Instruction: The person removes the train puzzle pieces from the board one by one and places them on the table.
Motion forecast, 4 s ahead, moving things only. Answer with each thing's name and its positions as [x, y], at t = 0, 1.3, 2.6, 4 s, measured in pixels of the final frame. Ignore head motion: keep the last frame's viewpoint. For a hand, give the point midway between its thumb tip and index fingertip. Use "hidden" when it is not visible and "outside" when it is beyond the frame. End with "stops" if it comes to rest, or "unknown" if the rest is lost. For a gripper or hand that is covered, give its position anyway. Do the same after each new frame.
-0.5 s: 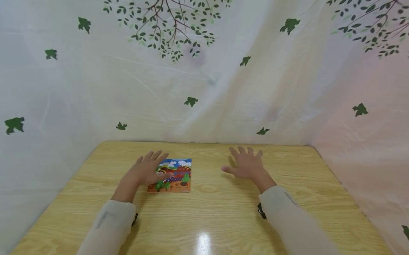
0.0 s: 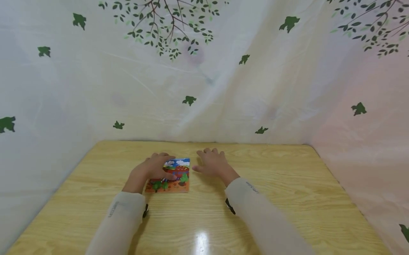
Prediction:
left hand: [176, 167] [161, 165] stops
right hand: [195, 159] [184, 165] [185, 166] [182, 164]

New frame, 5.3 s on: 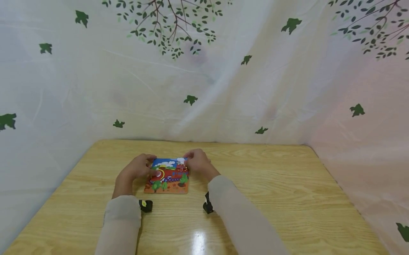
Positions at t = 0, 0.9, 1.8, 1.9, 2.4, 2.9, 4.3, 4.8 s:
puzzle piece with white cloud and red train part: [182, 164] [211, 153] [247, 156] [250, 156] [257, 157] [260, 158] stops
right hand: [185, 160] [214, 149] [250, 151] [252, 151] [260, 153] [263, 155] [243, 147] [219, 149]

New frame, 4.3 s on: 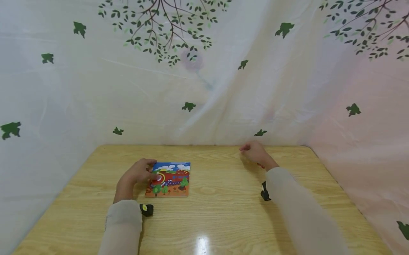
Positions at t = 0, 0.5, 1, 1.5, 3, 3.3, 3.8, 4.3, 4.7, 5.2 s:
right hand: [242, 151] [219, 154] [200, 160] [186, 166] [179, 170] stops

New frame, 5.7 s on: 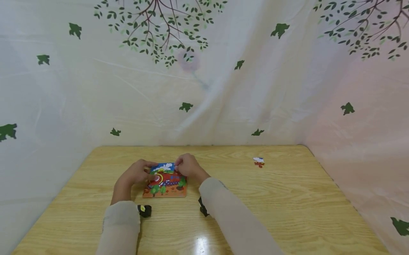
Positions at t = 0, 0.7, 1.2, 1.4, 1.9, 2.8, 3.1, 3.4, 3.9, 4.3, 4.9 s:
puzzle piece with blue sky and white cloud: [169, 167] [169, 167] [169, 167] [171, 165] [185, 158] [221, 150] [233, 151] [240, 153] [246, 158] stops
right hand: [177, 168] [176, 167] [178, 166] [179, 163] [192, 157] [227, 149] [240, 150] [247, 152] [253, 157] stops

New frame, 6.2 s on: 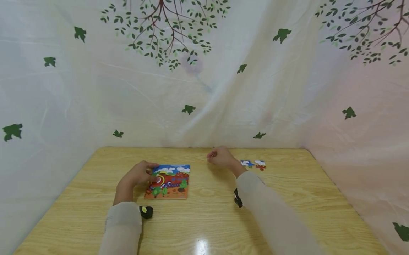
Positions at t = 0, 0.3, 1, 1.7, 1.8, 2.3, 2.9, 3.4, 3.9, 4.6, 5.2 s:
right hand: [209, 159] [193, 162] [173, 169] [164, 175] [164, 174] [164, 175] [165, 175] [165, 175] [165, 175] [165, 176] [170, 175]

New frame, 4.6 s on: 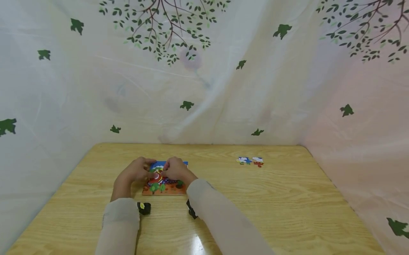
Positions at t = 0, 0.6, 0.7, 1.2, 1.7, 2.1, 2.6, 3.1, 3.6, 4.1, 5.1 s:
puzzle corner piece with sky and green-yellow patch: [157, 168] [160, 167] [164, 167] [177, 161] [198, 158] [215, 158] [228, 158] [230, 159] stops
right hand: [163, 173] [168, 172] [170, 170] [180, 164] [202, 162] [218, 161] [231, 161] [235, 162] [236, 161] [222, 159] [184, 171]

